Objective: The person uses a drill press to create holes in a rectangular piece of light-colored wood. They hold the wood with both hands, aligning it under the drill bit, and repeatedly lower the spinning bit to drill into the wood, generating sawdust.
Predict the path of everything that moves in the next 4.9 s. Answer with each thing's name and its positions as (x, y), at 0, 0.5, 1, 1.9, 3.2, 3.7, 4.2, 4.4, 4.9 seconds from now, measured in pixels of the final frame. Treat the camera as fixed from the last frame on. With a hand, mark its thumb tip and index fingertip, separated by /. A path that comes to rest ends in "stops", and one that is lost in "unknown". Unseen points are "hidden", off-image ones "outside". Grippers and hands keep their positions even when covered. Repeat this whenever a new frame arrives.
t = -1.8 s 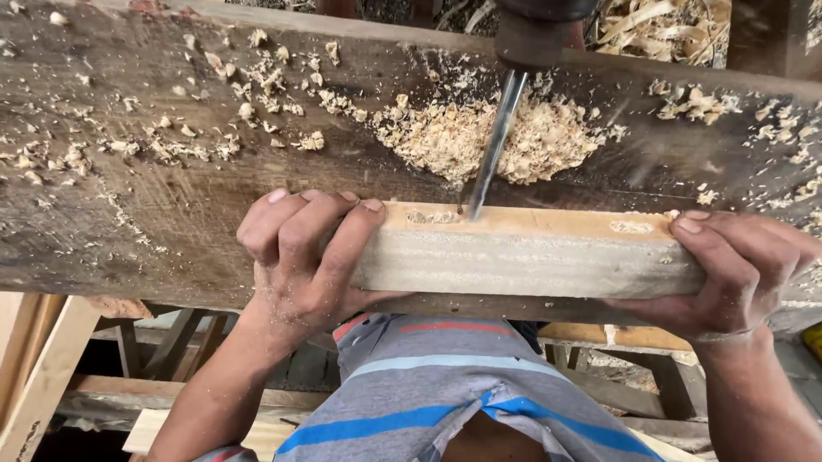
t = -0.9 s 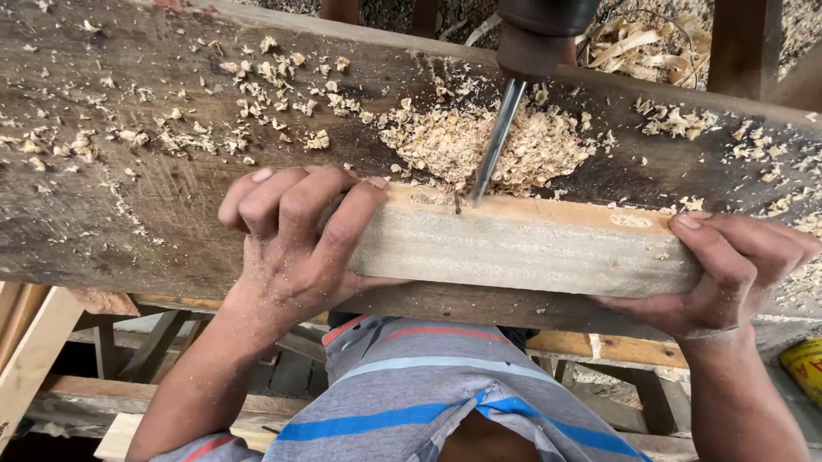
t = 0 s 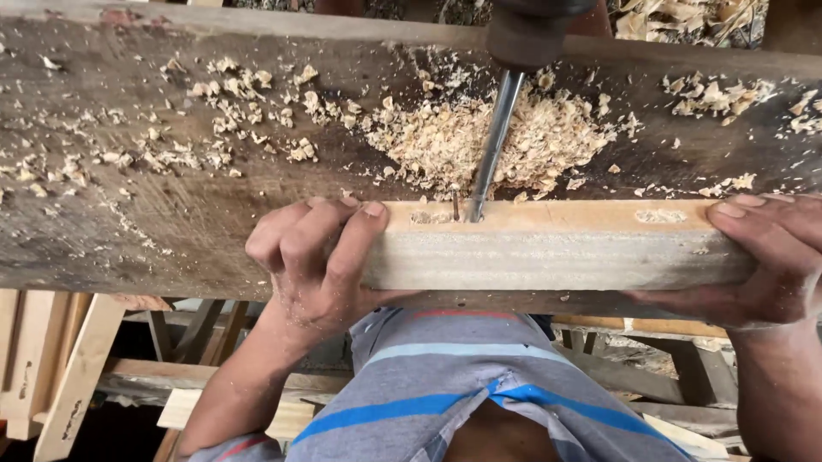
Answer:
light-colored rectangular wood block: (546, 246) (554, 237) (557, 242) (553, 245) (570, 247) (534, 308) (443, 458) outside (451, 450)
left hand: (432, 285)/(374, 212) (435, 275)/(381, 186) (438, 277)/(389, 195) (436, 268)/(364, 204) (455, 290)/(393, 203) (438, 373)/(372, 295) outside outside outside
right hand: (632, 294)/(737, 218) (627, 291)/(742, 214) (628, 294)/(740, 213) (628, 291)/(747, 206) (666, 281)/(769, 215) (627, 330)/(717, 263) (525, 417)/(540, 390) outside (548, 435)/(598, 453)

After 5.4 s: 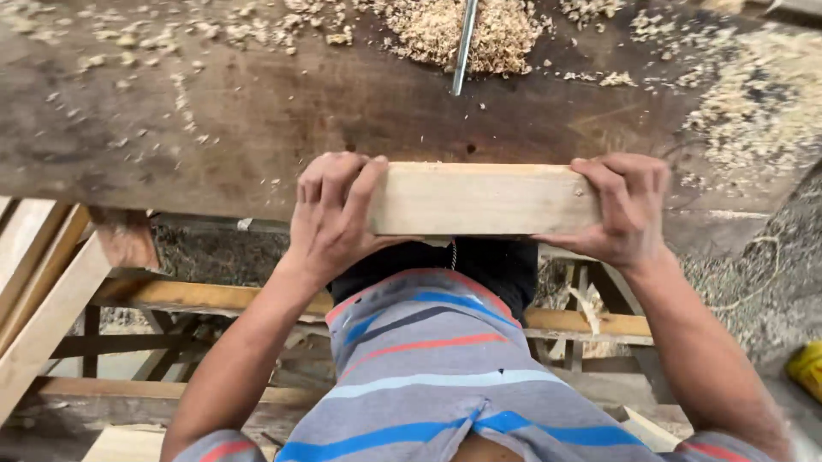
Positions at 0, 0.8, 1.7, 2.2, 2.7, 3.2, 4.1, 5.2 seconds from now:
light-colored rectangular wood block: (483, 200) (482, 119) (484, 99) (482, 95) (483, 83) (492, 99) (496, 96) (502, 93)
left hand: (420, 243)/(385, 163) (394, 119)/(380, 82) (397, 103)/(378, 63) (400, 99)/(377, 51) (387, 60)/(380, 30) (407, 124)/(375, 78) (395, 87)/(383, 59) (383, 60)/(395, 38)
right hand: (534, 233)/(578, 165) (539, 170)/(591, 105) (540, 152)/(592, 88) (539, 153)/(593, 84) (540, 143)/(596, 76) (546, 141)/(595, 71) (546, 149)/(606, 77) (557, 153)/(619, 85)

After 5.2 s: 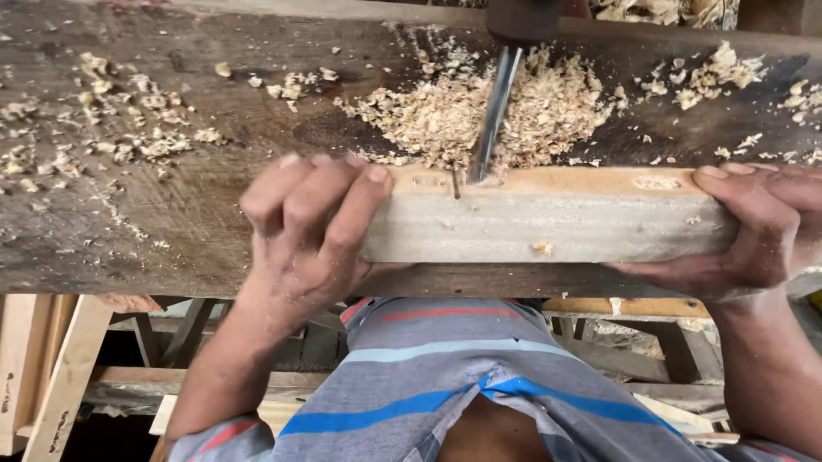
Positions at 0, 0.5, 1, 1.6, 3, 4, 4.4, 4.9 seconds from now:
light-colored rectangular wood block: (539, 216) (541, 214) (548, 217) (536, 214) (573, 213) (547, 215) (542, 213) (555, 215)
left hand: (364, 176)/(376, 174) (419, 259)/(371, 171) (404, 243)/(374, 190) (390, 213)/(360, 180) (406, 195)/(442, 220) (433, 265)/(382, 196) (427, 252)/(366, 211) (379, 196)/(413, 211)
right hand: (610, 265)/(723, 185) (603, 265)/(723, 178) (611, 255)/(722, 174) (607, 267)/(713, 178) (658, 263)/(776, 180) (619, 271)/(729, 185) (607, 276)/(722, 175) (627, 261)/(744, 166)

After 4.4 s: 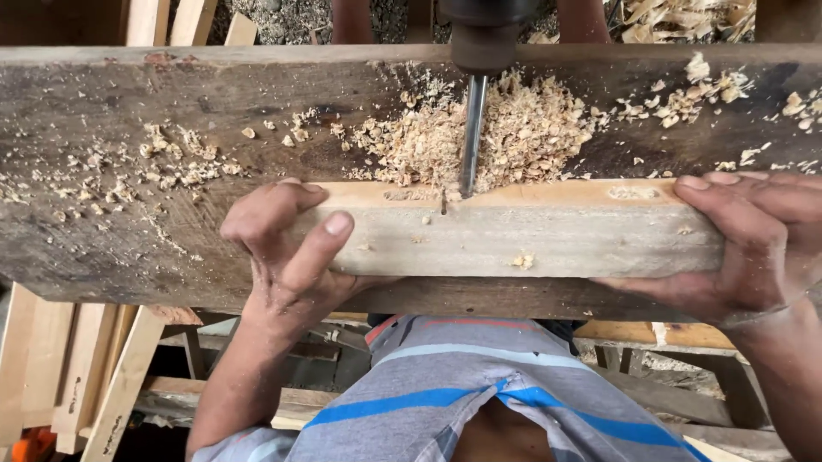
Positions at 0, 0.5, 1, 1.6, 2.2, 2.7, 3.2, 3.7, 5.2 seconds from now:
light-colored rectangular wood block: (514, 231) (533, 233) (516, 237) (510, 240) outside outside outside outside outside
left hand: (406, 268)/(338, 230) (363, 218)/(382, 230) (414, 277)/(347, 227) (403, 256)/(323, 234) outside outside outside outside outside
right hand: (595, 293)/(700, 192) (625, 280)/(733, 181) (598, 287)/(710, 198) (594, 300)/(699, 199) (550, 435)/(613, 399) outside outside outside outside

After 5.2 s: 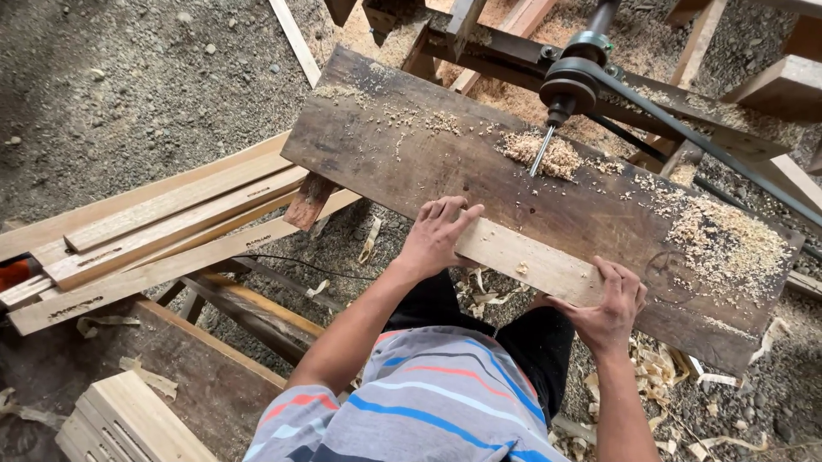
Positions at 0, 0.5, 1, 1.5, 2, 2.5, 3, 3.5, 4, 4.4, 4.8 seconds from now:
light-colored rectangular wood block: (527, 262) (526, 240) (541, 192) (546, 176) (547, 169) (551, 161) (551, 152) (552, 146) (553, 162) (555, 161) (560, 164)
left hand: (474, 269)/(480, 210) (481, 253)/(479, 196) (504, 187)/(500, 162) (512, 164)/(504, 151) (509, 145)/(505, 142) (516, 138)/(511, 137) (519, 130)/(515, 126) (523, 123)/(518, 120) (519, 147)/(510, 139) (524, 141)/(513, 132) (529, 143)/(519, 131)
right hand: (547, 300)/(597, 257) (549, 281)/(592, 238) (561, 226)/(593, 198) (569, 208)/(596, 189) (570, 204)/(602, 187) (576, 193)/(605, 179) (575, 189)/(607, 170) (578, 179)/(609, 165) (580, 190)/(608, 174) (579, 198)/(615, 180) (580, 206)/(619, 185)

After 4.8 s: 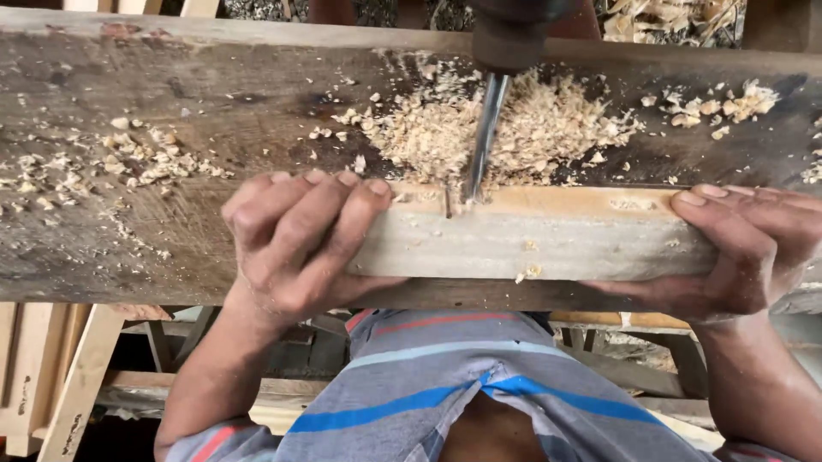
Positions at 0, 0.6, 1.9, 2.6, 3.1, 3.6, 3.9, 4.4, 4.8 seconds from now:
light-colored rectangular wood block: (524, 234) (522, 236) (559, 239) (515, 412) (473, 301) (483, 268) (482, 254) (482, 246) (479, 243)
left hand: (415, 279)/(375, 192) (411, 285)/(373, 195) (438, 292)/(401, 195) outside (418, 351)/(343, 301) (378, 313)/(348, 241) (378, 295)/(340, 226) (380, 291)/(338, 212) (381, 298)/(336, 207)
right hand: (582, 285)/(696, 208) (587, 294)/(699, 207) (606, 287)/(724, 208) (571, 401)/(633, 328) (543, 334)/(638, 264) (562, 320)/(635, 237) (555, 299)/(643, 226) (555, 293)/(648, 221) (556, 293)/(650, 218)

